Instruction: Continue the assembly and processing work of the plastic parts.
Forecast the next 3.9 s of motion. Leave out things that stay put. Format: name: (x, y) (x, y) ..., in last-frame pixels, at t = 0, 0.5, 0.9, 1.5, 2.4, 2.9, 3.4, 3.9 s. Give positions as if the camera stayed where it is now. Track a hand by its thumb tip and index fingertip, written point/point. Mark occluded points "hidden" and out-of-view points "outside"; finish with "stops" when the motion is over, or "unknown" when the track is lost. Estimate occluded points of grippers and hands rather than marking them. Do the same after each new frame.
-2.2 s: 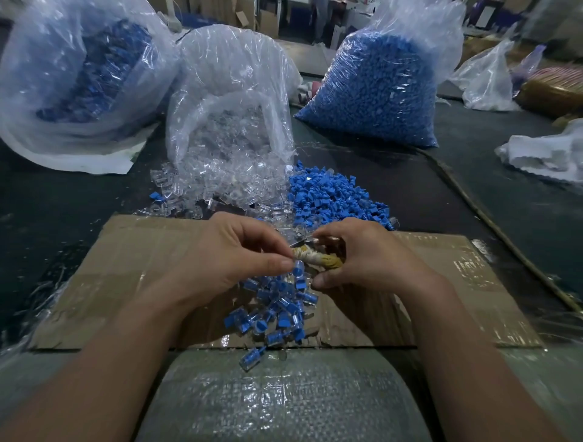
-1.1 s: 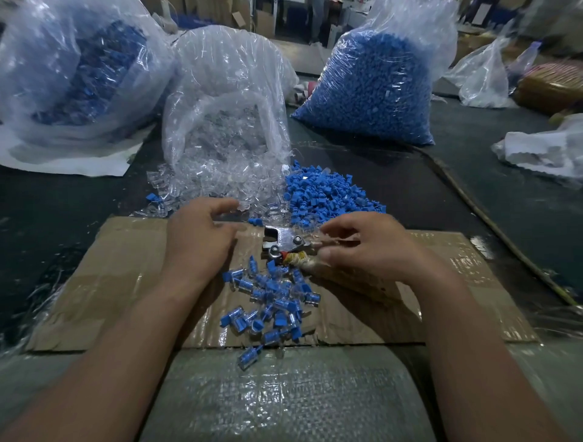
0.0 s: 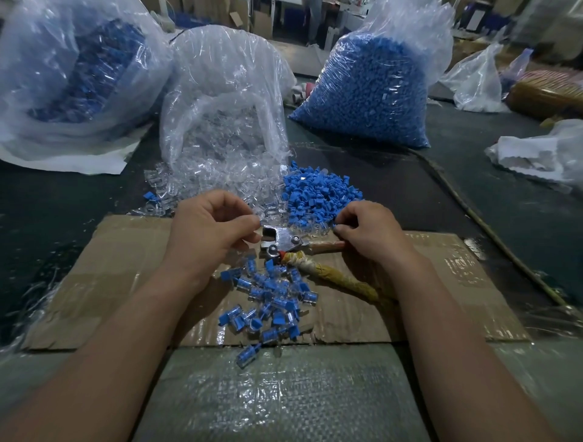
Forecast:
blue and clear plastic part: hidden hidden hidden hidden (275, 219) (275, 222) (278, 230) (279, 231)
left hand: (258, 219)/(254, 216) (257, 217)/(255, 213) (256, 216)/(254, 214) (262, 217)/(260, 216) (269, 223)/(266, 219) (270, 227)/(271, 221) (272, 235)/(277, 230) (271, 234)/(278, 230)
right hand: (332, 222)/(333, 223) (336, 200)/(335, 200) (331, 216)/(331, 222) (324, 218)/(331, 218) (276, 221)/(275, 219) (266, 228)/(273, 215) (277, 234)/(272, 212) (277, 235)/(275, 214)

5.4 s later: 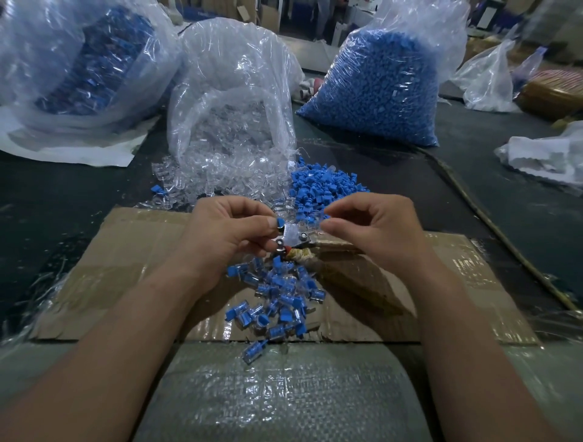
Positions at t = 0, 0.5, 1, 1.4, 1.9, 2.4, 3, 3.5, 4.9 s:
pliers with yellow-wrapped handle: (320, 253) (320, 254) (323, 243) (328, 219) (322, 227) (316, 228) (324, 246) (321, 252) (326, 254)
blue and clear plastic part: (280, 222) (274, 214) (267, 208) (265, 203) (268, 206) (261, 208) (296, 240) hidden hidden
left hand: (277, 227)/(275, 222) (270, 221)/(269, 215) (262, 213)/(263, 208) (259, 209)/(261, 203) (261, 210)/(265, 204) (255, 207)/(260, 204) (288, 242)/(291, 231) (279, 226)/(282, 220) (263, 227)/(272, 207)
right hand: (314, 226)/(318, 213) (318, 284)/(318, 238) (334, 252)/(329, 244) (328, 239)/(328, 217) (319, 245)/(317, 226) (314, 246)/(309, 230) (321, 271)/(311, 232) (312, 282)/(311, 227) (321, 237)/(325, 219)

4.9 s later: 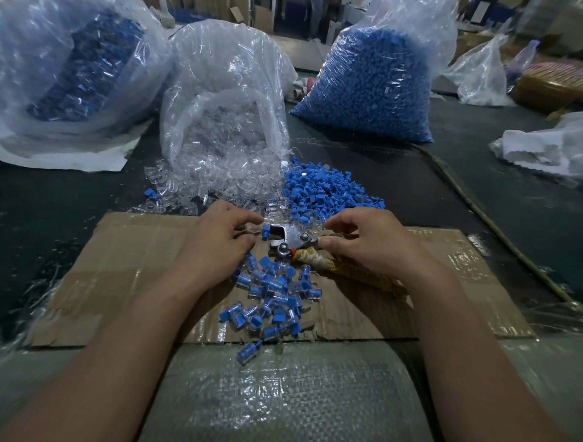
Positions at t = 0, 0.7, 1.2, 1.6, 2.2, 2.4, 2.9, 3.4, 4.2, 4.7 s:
blue and clear plastic part: (265, 231) hidden hidden hidden (272, 215) (278, 220) (297, 202) (289, 203) (275, 218) (278, 222)
left hand: (255, 229)/(264, 208) (261, 234)/(269, 221) (267, 232)/(276, 223) (256, 227)/(264, 219) (267, 219)/(280, 216) (271, 228)/(284, 225) (262, 215)/(268, 196) (263, 219)/(263, 211) (271, 230)/(272, 218) (272, 232)/(278, 222)
right hand: (313, 238)/(318, 219) (308, 248)/(318, 245) (309, 248)/(316, 244) (308, 247)/(317, 244) (272, 223)/(272, 190) (269, 226)/(269, 211) (289, 204)/(290, 195) (285, 214)/(278, 180) (271, 227)/(273, 210) (273, 231)/(270, 200)

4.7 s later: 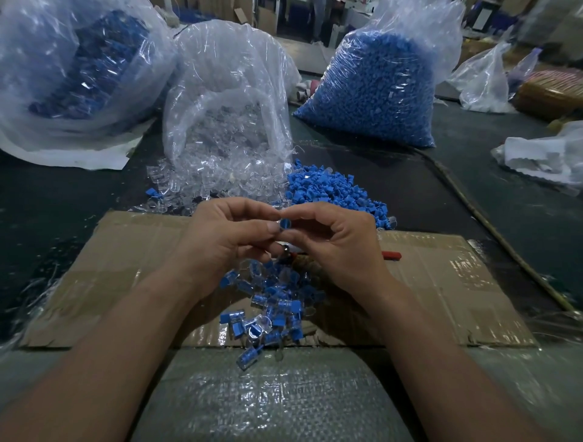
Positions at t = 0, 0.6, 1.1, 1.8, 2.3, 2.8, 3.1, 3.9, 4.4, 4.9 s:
pliers with yellow-wrapped handle: (320, 258) (320, 258) (320, 258) (320, 258) (320, 260) (324, 246) (334, 224) (319, 232) (316, 235) (314, 235)
blue and clear plastic part: (285, 223) (287, 224) (283, 230) (283, 230) (272, 216) (268, 214) (265, 210) (267, 210) (263, 211) (262, 210)
left hand: (279, 233)/(285, 223) (280, 232)/(288, 222) (279, 236)/(282, 232) (280, 235)/(283, 230) (268, 221)/(268, 214) (264, 222)/(263, 214) (261, 216)/(262, 210) (261, 212)/(265, 208) stops
right hand: (279, 233)/(277, 201) (286, 230)/(283, 206) (284, 233)/(281, 215) (281, 233)/(279, 213) (324, 296)/(320, 245) (336, 257)/(330, 258) (336, 243)/(335, 231) (310, 249)/(311, 230) (311, 250)/(309, 240) (310, 249)/(308, 236)

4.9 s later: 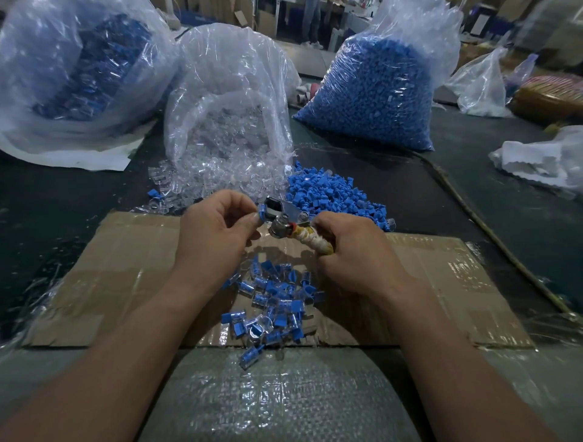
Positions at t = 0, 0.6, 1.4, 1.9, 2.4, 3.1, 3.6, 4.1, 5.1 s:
pliers with yellow-wrapped handle: (313, 237) (319, 252) (325, 259) stops
blue and clear plastic part: (261, 212) (292, 263) hidden hidden hidden hidden hidden hidden hidden
left hand: (257, 213)/(262, 212) (291, 258)/(292, 248) (237, 213)/(238, 194) (248, 207)/(250, 208) (259, 215)/(263, 207) (267, 231)/(268, 215) (265, 219)/(264, 214) (277, 224)/(276, 220) (285, 232)/(281, 226)
right hand: (309, 251)/(307, 238) (307, 277)/(308, 237) (323, 225)/(324, 221) (337, 218)/(334, 217) (346, 215)/(344, 215) (337, 217)/(333, 215) (343, 213)/(340, 213) (286, 222)/(289, 223) (284, 237)/(281, 201)

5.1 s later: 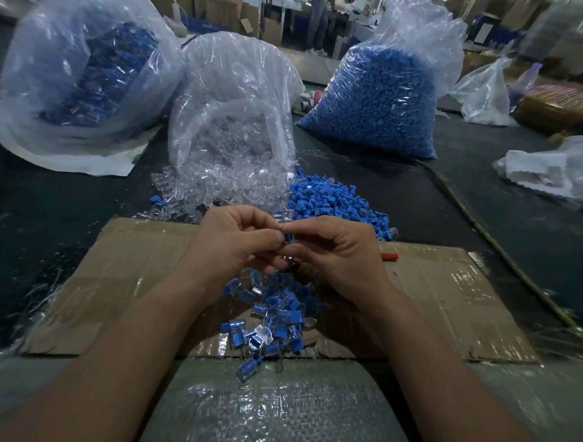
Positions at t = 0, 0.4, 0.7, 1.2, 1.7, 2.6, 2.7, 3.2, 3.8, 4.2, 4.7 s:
pliers with yellow-wrapped handle: (323, 268) (323, 268) (323, 268) (323, 268) (325, 268) (327, 234) (324, 238) (320, 244) (320, 247) stops
blue and clear plastic part: (288, 237) (293, 239) (292, 240) (283, 232) (273, 223) (266, 216) (266, 215) (267, 218) (267, 222) stops
left hand: (285, 242)/(281, 235) (286, 241)/(287, 237) (288, 248)/(286, 239) (278, 236)/(277, 233) (268, 225)/(267, 224) (259, 219)/(263, 217) (259, 219)/(263, 215) (260, 220)/(266, 216) (261, 224)/(267, 222) (260, 224)/(264, 224) (257, 221)/(262, 222)
right hand: (283, 247)/(282, 210) (288, 245)/(289, 213) (286, 248)/(287, 216) (293, 247)/(292, 216) (323, 302)/(319, 244) (323, 255)/(326, 237) (316, 257)/(321, 240) (314, 263)/(313, 243) (318, 264)/(310, 247) (315, 266)/(310, 254) (317, 264)/(311, 254)

